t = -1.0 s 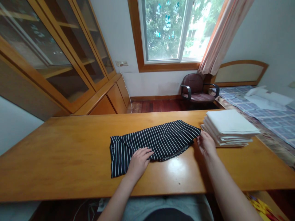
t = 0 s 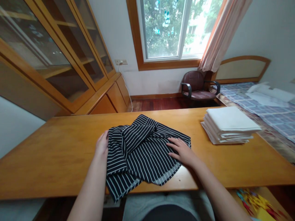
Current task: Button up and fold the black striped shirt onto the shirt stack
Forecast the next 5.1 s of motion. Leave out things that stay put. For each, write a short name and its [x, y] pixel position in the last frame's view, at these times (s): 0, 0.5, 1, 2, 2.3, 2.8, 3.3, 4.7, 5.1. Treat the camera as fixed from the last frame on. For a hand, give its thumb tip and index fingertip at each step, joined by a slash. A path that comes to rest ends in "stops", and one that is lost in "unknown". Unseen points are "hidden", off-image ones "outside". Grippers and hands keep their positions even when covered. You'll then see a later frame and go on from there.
black striped shirt: [145, 153] [149, 153] [151, 151] [158, 151] [159, 152] [161, 156] [164, 161] [152, 163] [151, 164]
right hand: [170, 154]/[167, 145] [174, 151]/[170, 142] [184, 145]/[180, 140] [170, 146]/[167, 143] [175, 150]/[173, 151] [165, 146]/[163, 147] [156, 151]/[152, 144] unknown

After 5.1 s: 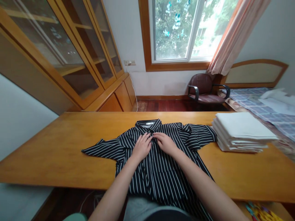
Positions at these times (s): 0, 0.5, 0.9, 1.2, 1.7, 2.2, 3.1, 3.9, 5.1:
black striped shirt: [156, 165] [152, 163] [152, 158] [151, 153] [150, 152] stops
left hand: [151, 143]/[153, 137] [144, 134]/[144, 130] [144, 122]/[147, 123] [145, 127]/[148, 128] [145, 128]/[147, 129] [146, 129]/[149, 127] [148, 128]/[148, 128] [150, 132]/[148, 132] [149, 128]/[148, 129]
right hand: [159, 140]/[152, 137] [157, 132]/[155, 128] [159, 130]/[157, 126] [161, 129]/[158, 126] [153, 130]/[151, 127] [155, 127]/[154, 128] [155, 124]/[154, 126] [154, 127]/[151, 126] [150, 130]/[150, 129]

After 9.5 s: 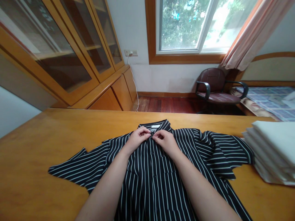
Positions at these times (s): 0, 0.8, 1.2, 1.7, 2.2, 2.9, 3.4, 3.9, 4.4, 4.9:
black striped shirt: [154, 175] [154, 174] [154, 175] [155, 175] [154, 174] [155, 182] [160, 183] [159, 189] [159, 190] [159, 192]
left hand: [151, 135]/[150, 134] [151, 134]/[151, 136] [149, 132]/[151, 132] [149, 132]/[151, 133] [149, 132]/[151, 133] [152, 139]/[157, 136] [153, 136]/[155, 128] [152, 151]/[151, 141] [152, 153]/[152, 142] [152, 150]/[153, 140]
right hand: [153, 137]/[154, 138] [155, 136]/[154, 134] [161, 134]/[157, 134] [163, 134]/[159, 138] [165, 135]/[161, 136] [163, 139]/[159, 134] [176, 145]/[175, 136] [180, 148]/[179, 138] stops

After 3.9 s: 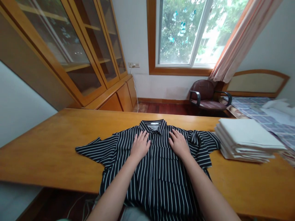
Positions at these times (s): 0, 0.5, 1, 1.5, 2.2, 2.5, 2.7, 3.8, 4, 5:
black striped shirt: [154, 167] [154, 168] [154, 169] [153, 165] [155, 161] [154, 160] stops
left hand: [150, 140]/[149, 134] [150, 142]/[150, 135] [150, 140]/[150, 133] [149, 137]/[150, 130] [149, 129]/[149, 129] [154, 133]/[152, 136] [155, 136]/[154, 137] stops
right hand: [170, 138]/[170, 132] [170, 140]/[170, 133] [170, 139]/[171, 133] [169, 135]/[169, 130] [169, 131]/[168, 127] [170, 131]/[168, 127] [170, 131]/[168, 127] [156, 138]/[157, 138] stops

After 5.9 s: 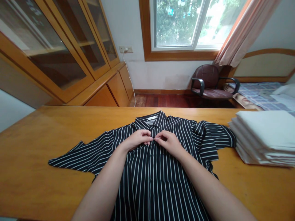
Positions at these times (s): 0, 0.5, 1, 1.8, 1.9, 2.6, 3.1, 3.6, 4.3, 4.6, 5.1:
right hand: [156, 139]/[156, 140] [155, 139]/[156, 141] [156, 139]/[156, 140] [157, 138]/[157, 139] [157, 138]/[157, 139] [155, 139]/[156, 140] [155, 138]/[156, 140] [155, 139]/[156, 140] [155, 139]/[154, 132] [154, 139]/[152, 135] [155, 138]/[156, 138]

